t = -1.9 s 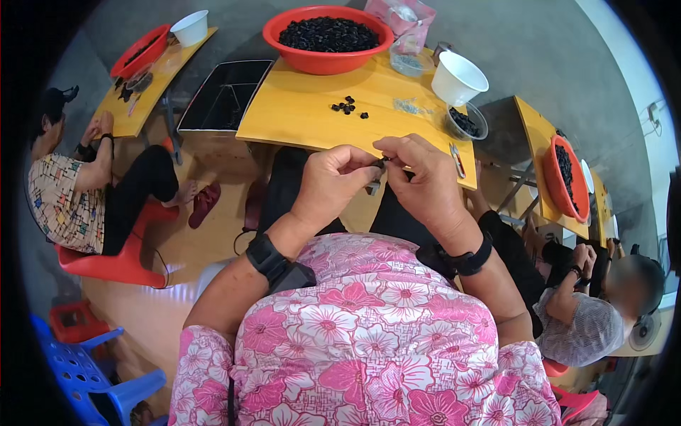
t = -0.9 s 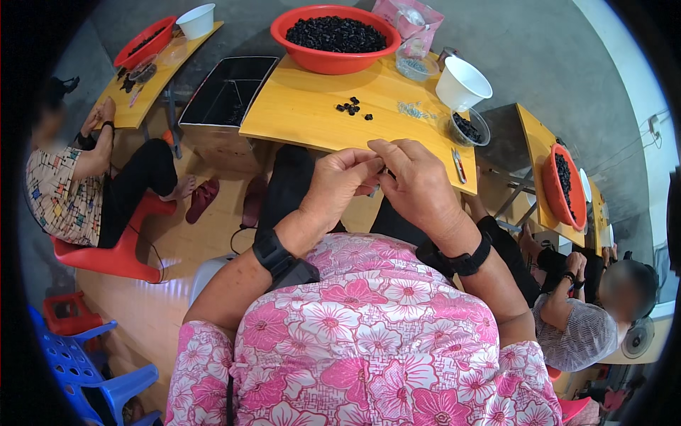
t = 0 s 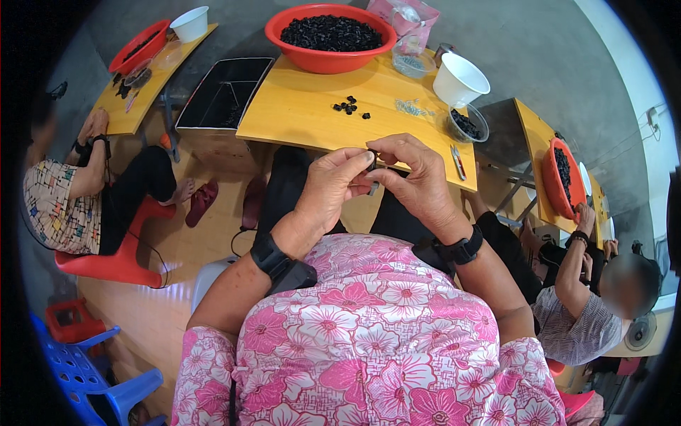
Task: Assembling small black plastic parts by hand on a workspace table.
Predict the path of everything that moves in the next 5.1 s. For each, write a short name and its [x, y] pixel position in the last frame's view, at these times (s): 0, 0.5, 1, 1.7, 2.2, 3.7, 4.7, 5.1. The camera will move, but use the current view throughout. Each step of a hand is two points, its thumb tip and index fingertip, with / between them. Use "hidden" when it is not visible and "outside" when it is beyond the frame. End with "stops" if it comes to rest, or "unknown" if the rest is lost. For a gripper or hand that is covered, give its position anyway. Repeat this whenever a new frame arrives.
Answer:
black plastic housing: [372, 161] [375, 158] [377, 159] [378, 158] [378, 154] [383, 147] [387, 152] [387, 153]
left hand: [363, 154]/[372, 155] [369, 161]/[374, 158] [372, 163]/[376, 164] [370, 167]/[376, 163] [371, 156]/[377, 153] [389, 165]/[385, 126] [381, 158]/[384, 154] [392, 169]/[390, 132]
right hand: [374, 175]/[375, 148] [378, 171]/[379, 146] [381, 169]/[378, 147] [387, 156]/[378, 147] [379, 171]/[379, 143] [384, 161]/[385, 138] [382, 168]/[389, 141] [386, 167]/[388, 139]

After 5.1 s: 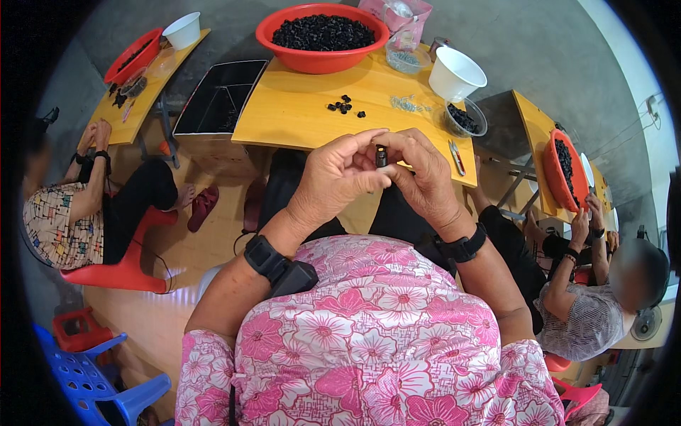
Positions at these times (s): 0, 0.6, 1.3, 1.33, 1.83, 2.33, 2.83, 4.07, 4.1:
black plastic housing: [381, 157] [373, 152] [419, 111] [420, 112] [422, 119] [424, 123] [419, 123] [437, 123] [437, 123]
left hand: [387, 173]/[384, 135] [379, 168]/[379, 139] [261, 179]/[261, 161] [258, 182]/[258, 165] [251, 215]/[251, 205] [247, 218]/[251, 212] [242, 217]/[244, 214] [239, 237]/[240, 232] [240, 238]/[240, 232]
right hand: [381, 171]/[381, 143] [376, 165]/[373, 143] [417, 117]/[416, 109] [418, 118]/[417, 110] [419, 125]/[419, 115] [422, 129]/[423, 117] [417, 129]/[419, 118] [435, 128]/[435, 116] [436, 128]/[436, 117]

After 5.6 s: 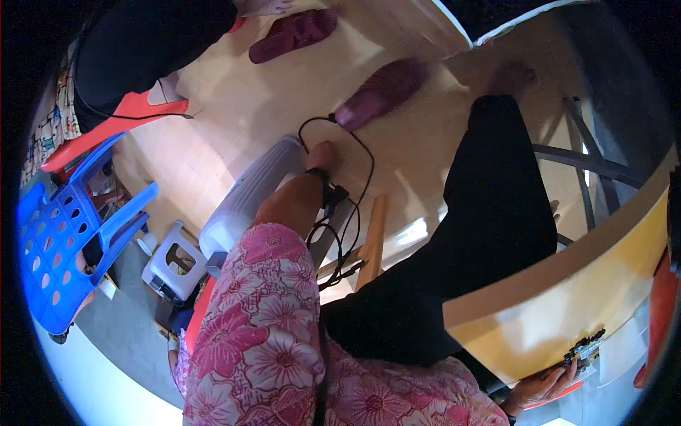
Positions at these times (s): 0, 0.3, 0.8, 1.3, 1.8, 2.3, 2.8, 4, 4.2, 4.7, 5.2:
black plastic housing: hidden hidden hidden hidden [567, 327] [567, 319] [565, 348] hidden hidden hidden hidden
small metal spring: hidden hidden hidden hidden hidden [537, 338] [556, 284] [546, 318] [543, 319] [555, 322] [552, 321]
left hand: [338, 155]/[332, 154] [334, 152]/[331, 151] [332, 152]/[327, 155] [352, 125]/[352, 118] [301, 102]/[300, 98] [530, 337]/[538, 338] [551, 282]/[555, 284] [544, 308]/[550, 307] [539, 315]/[544, 314] [554, 308]/[570, 302] [566, 282]/[583, 279]
right hand: [555, 369]/[567, 362] [554, 368]/[569, 367] [549, 368]/[566, 363] [549, 347]/[561, 341] [557, 326]/[570, 326] [560, 323]/[576, 321] [557, 347]/[569, 350] [539, 328]/[559, 330] [537, 324]/[551, 321] [554, 326]/[557, 324] [552, 325]/[555, 325]

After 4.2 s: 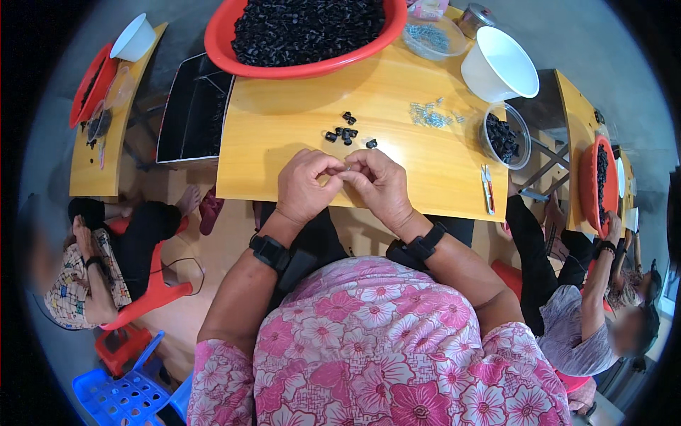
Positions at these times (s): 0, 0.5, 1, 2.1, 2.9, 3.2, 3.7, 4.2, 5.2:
small metal spring: [343, 170] [382, 159] [376, 162] [375, 160] [374, 164] [370, 166] hidden hidden hidden
small black plastic insert: [331, 136] [331, 136] [332, 140] [339, 156] [370, 170] [370, 171] [370, 168] stops
left hand: [340, 173]/[336, 169] [337, 161]/[333, 148] [331, 149]/[329, 137] [334, 160]/[340, 150] [370, 175]/[365, 156] [369, 174]/[366, 156] [366, 172]/[363, 151] stops
right hand: [343, 176]/[349, 164] [389, 161]/[386, 158] [384, 163]/[384, 160] [383, 161]/[380, 159] [382, 162]/[379, 158] [378, 166]/[374, 160] stops

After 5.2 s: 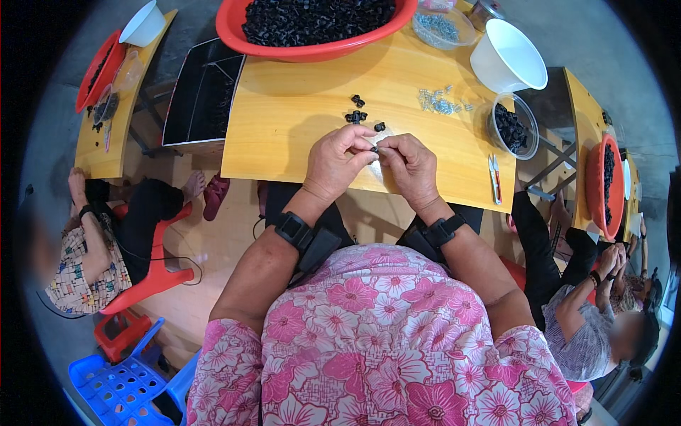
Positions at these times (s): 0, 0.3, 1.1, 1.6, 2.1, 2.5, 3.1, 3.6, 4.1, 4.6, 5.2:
small black plastic insert: [380, 127] [380, 127] [380, 127] [380, 127] [380, 127] [384, 127] [387, 143] [384, 149] stops
left hand: [374, 156]/[370, 136] [372, 155]/[370, 135] [369, 155]/[368, 141] [369, 163]/[369, 153] [368, 158]/[366, 150] [372, 157]/[368, 149] stops
right hand: [382, 151]/[382, 148] [382, 153]/[382, 149] [371, 160]/[376, 147] [382, 160]/[382, 150] [392, 134]/[388, 117] [388, 135]/[387, 125] [392, 147]/[391, 143] [391, 152]/[387, 145] [388, 153]/[385, 147] [387, 155]/[383, 149] [389, 150]/[385, 142]

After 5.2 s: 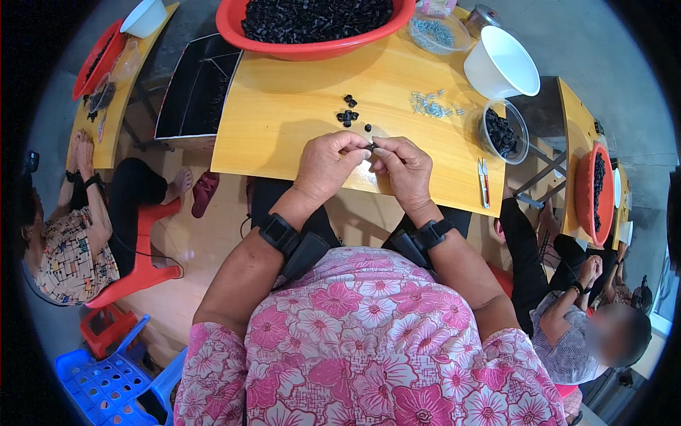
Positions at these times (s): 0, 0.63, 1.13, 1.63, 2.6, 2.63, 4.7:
right hand: [379, 150]/[375, 142] [377, 146]/[371, 142] [376, 148]/[371, 143] [368, 158]/[369, 141] [371, 154]/[370, 147] [370, 155]/[369, 147] [368, 160]/[367, 139]

